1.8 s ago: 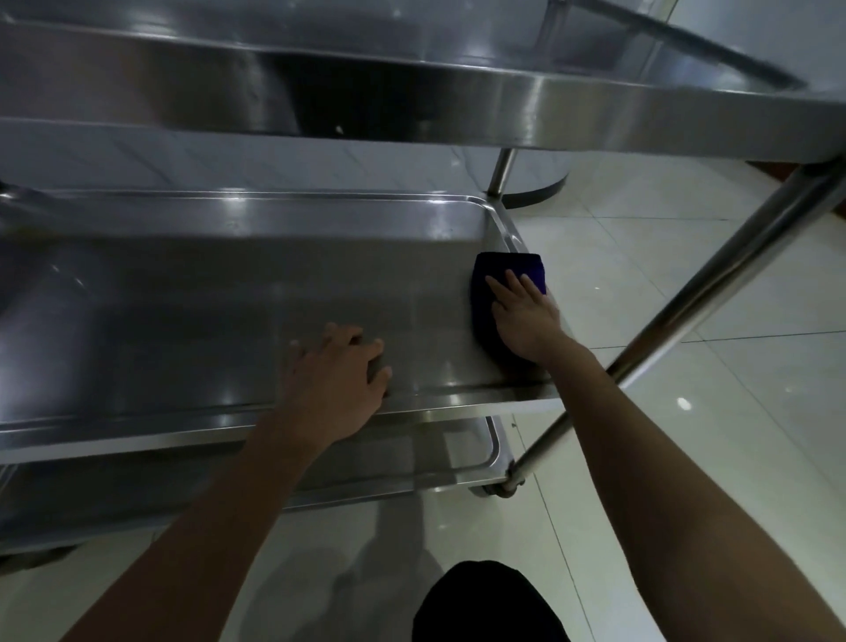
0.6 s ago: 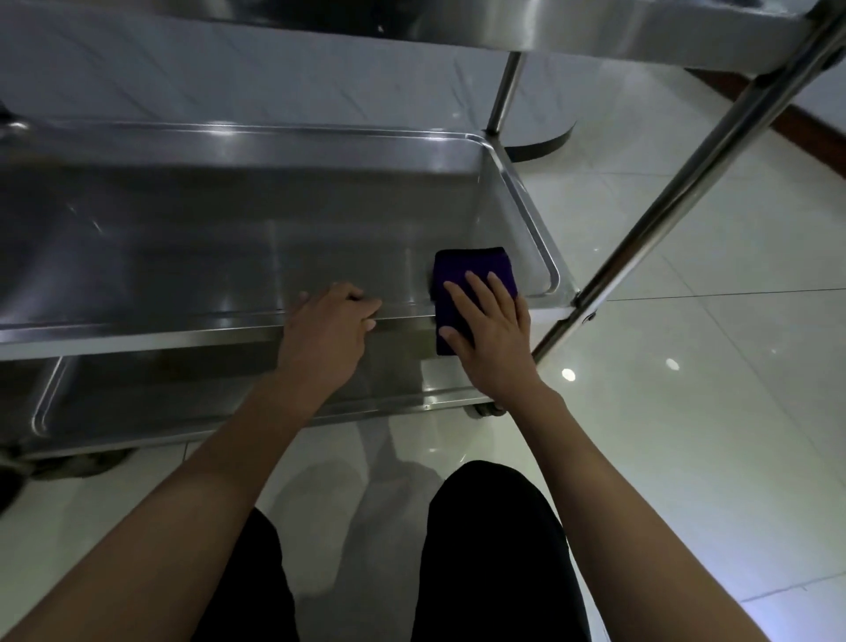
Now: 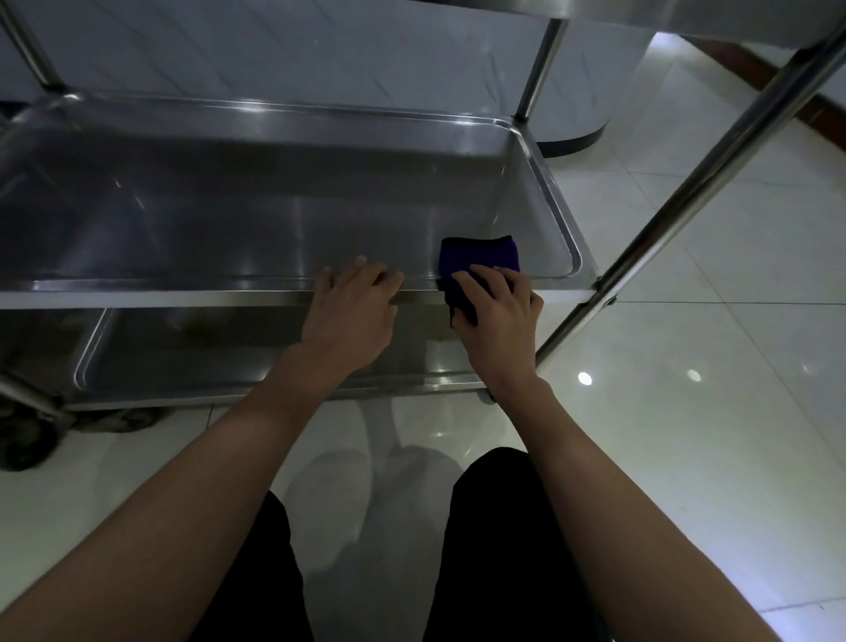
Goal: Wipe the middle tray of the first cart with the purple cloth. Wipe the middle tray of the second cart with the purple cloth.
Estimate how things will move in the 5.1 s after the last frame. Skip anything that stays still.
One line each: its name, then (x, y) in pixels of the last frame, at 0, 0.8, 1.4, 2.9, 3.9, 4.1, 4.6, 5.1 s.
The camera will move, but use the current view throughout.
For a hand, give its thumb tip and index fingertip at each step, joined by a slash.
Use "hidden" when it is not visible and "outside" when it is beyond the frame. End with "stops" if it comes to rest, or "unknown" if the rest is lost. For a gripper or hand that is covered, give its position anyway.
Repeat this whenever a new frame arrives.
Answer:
purple cloth: (477, 274) (353, 386) (311, 372) hidden outside outside outside outside
left hand: (389, 302)/(396, 275) (278, 397)/(283, 377) (252, 416)/(256, 391) unknown
right hand: (462, 311)/(464, 278) (351, 400)/(351, 371) (308, 385)/(313, 358) unknown

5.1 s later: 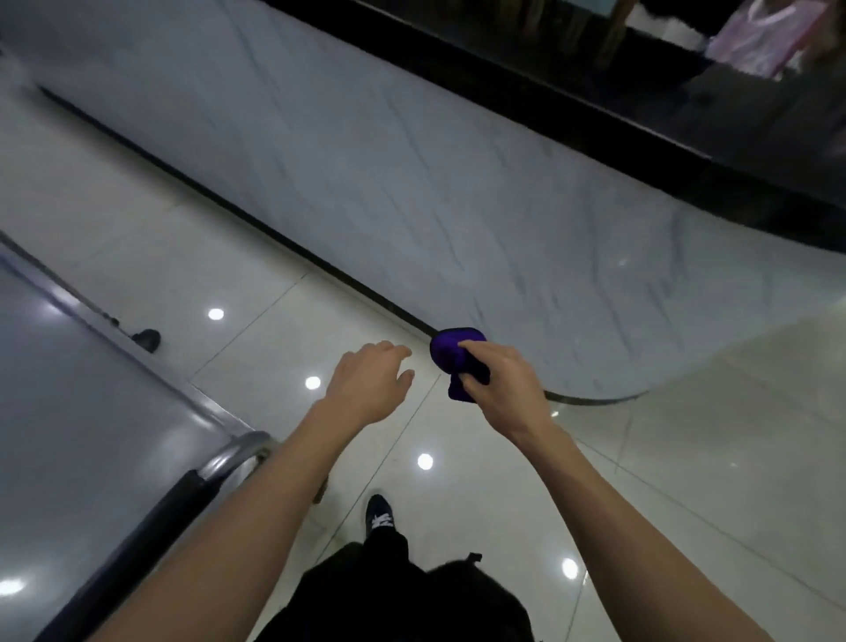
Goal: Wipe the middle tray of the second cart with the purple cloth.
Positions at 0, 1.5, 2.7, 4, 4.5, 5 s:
purple cloth: (460, 359) (238, 280) (248, 318) (232, 432) (253, 459) (269, 469)
left hand: (409, 368)/(406, 347) (242, 327)/(226, 341) (297, 340)/(288, 360) (283, 438)/(276, 450) (290, 438)/(285, 450) (302, 442)/(296, 454)
right hand: (465, 377)/(460, 346) (251, 274)/(226, 280) (255, 307)/(237, 327) (239, 426)/(227, 443) (263, 451)/(251, 478) (276, 459)/(269, 485)

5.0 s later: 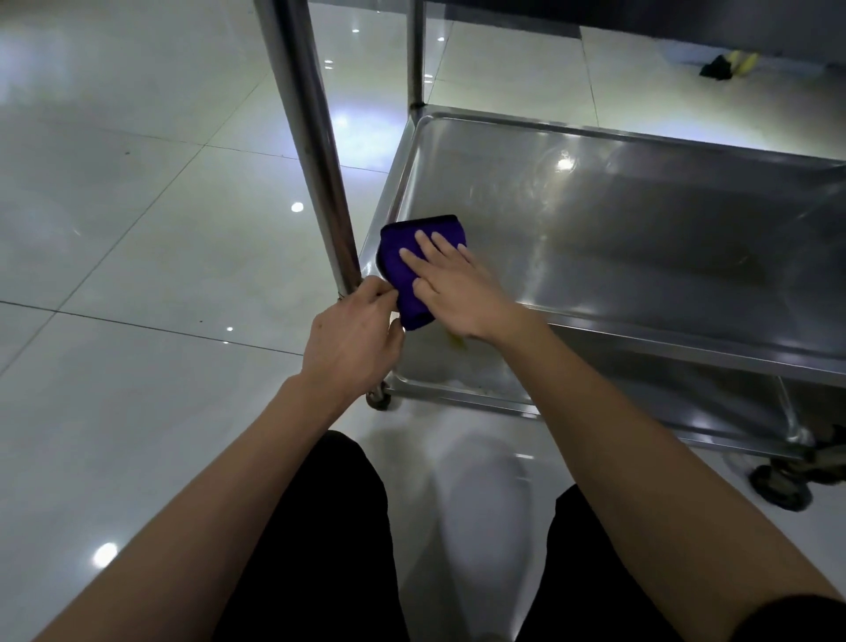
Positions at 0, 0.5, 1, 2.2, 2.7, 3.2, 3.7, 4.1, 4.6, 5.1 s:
purple cloth: (422, 263) (494, 270) (748, 301) (450, 223) (514, 233) (737, 291) (667, 273) (471, 219) (437, 208) (652, 264)
left hand: (394, 320)/(393, 302) (468, 302)/(465, 298) (578, 300)/(563, 309) (437, 287)/(430, 288) (431, 289)/(427, 292) (611, 305)/(597, 305) (490, 276)/(482, 277) (434, 288)/(430, 282) (425, 289)/(422, 282) (602, 327)/(593, 311)
right hand: (420, 277)/(406, 246) (499, 289)/(490, 253) (738, 315)/(740, 281) (432, 233)/(423, 202) (498, 240)/(492, 210) (720, 294)/(719, 262) (650, 265)/(645, 235) (454, 229)/(444, 200) (423, 219)/(412, 190) (633, 268)/(631, 235)

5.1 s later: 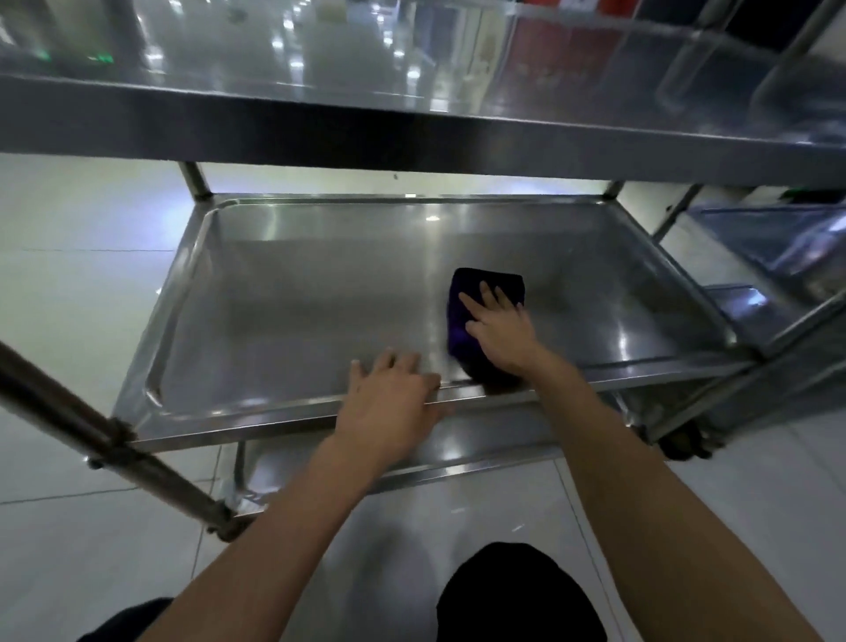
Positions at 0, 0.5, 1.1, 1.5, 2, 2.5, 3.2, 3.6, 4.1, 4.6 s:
purple cloth: (486, 318) (477, 341) (355, 342) (405, 343) (605, 341) (623, 345) (454, 326) (431, 326) (364, 313) (594, 335)
left hand: (444, 399)/(437, 380) (409, 396)/(412, 378) (276, 395)/(285, 365) (341, 373)/(347, 375) (460, 382)/(449, 391) (454, 378)/(445, 391) (376, 372)/(372, 373) (364, 377)/(334, 379) (350, 379)/(324, 369) (498, 376)/(474, 369)
right hand: (471, 325)/(463, 293) (459, 355)/(452, 319) (333, 358)/(333, 323) (389, 359)/(383, 323) (597, 352)/(589, 322) (610, 354)/(603, 321) (432, 337)/(428, 301) (409, 336)/(404, 301) (351, 326)/(337, 293) (582, 337)/(578, 306)

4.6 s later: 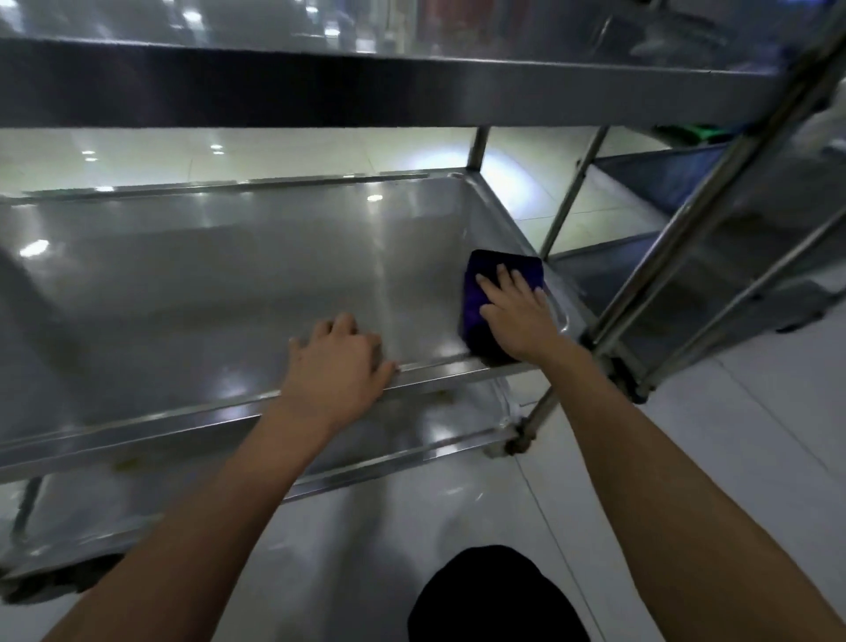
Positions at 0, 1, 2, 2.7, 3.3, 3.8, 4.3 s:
purple cloth: (502, 300) (303, 286) (496, 255) (540, 339) (386, 378) (427, 320) (407, 330)
left hand: (396, 361)/(375, 357) (241, 370)/(223, 340) (378, 411)/(343, 377) (401, 400)/(358, 385) (300, 416)/(281, 399) (363, 354)/(340, 351) (277, 417)/(282, 379)
right hand: (490, 305)/(484, 272) (280, 300)/(267, 272) (479, 265)/(476, 237) (524, 353)/(517, 319) (356, 407)/(361, 360) (392, 364)/(403, 311) (384, 367)/(385, 331)

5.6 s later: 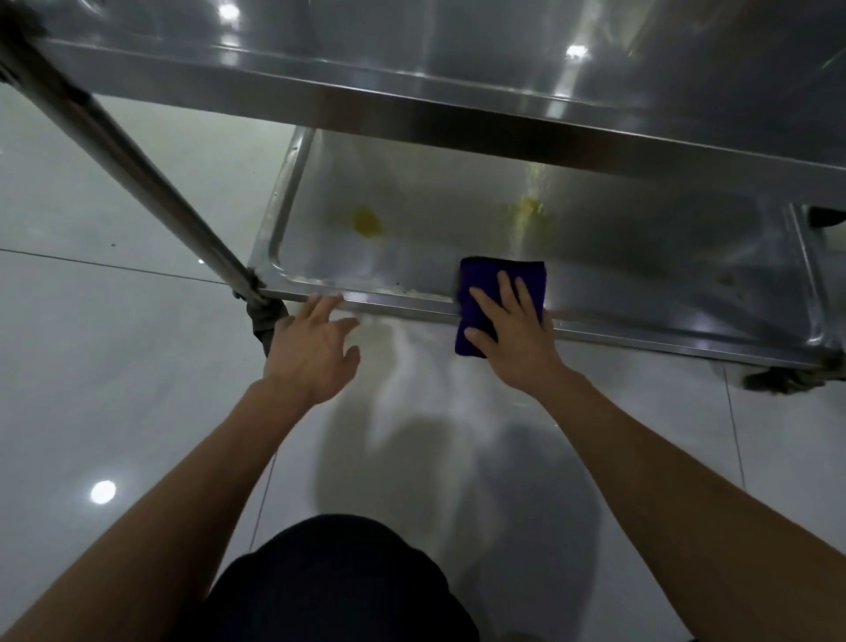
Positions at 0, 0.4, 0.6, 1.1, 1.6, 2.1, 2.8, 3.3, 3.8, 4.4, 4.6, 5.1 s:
purple cloth: (501, 304) (507, 310) (515, 325) (518, 329) (444, 280) (370, 266) (380, 267) (559, 294) (625, 324) (606, 327) (574, 304) (388, 243)
left hand: (356, 352)/(356, 326) (365, 352)/(358, 301) (368, 372)/(360, 318) (318, 374)/(320, 331) (314, 361)/(312, 319) (293, 352)/(289, 312) (297, 351)/(289, 314) (438, 335)/(445, 311) (427, 369)/(438, 333) (346, 326)/(337, 320) (335, 328)/(324, 308) (330, 327)/(324, 303)
right hand: (470, 324)/(478, 287) (482, 331)/(488, 292) (491, 344)/(495, 310) (497, 345)/(500, 306) (414, 288)/(421, 252) (351, 280)/(339, 246) (364, 281)/(352, 248) (541, 305)/(538, 271) (606, 334)/(610, 298) (586, 332)/(600, 296) (556, 313)/(564, 275) (364, 254)/(363, 225)

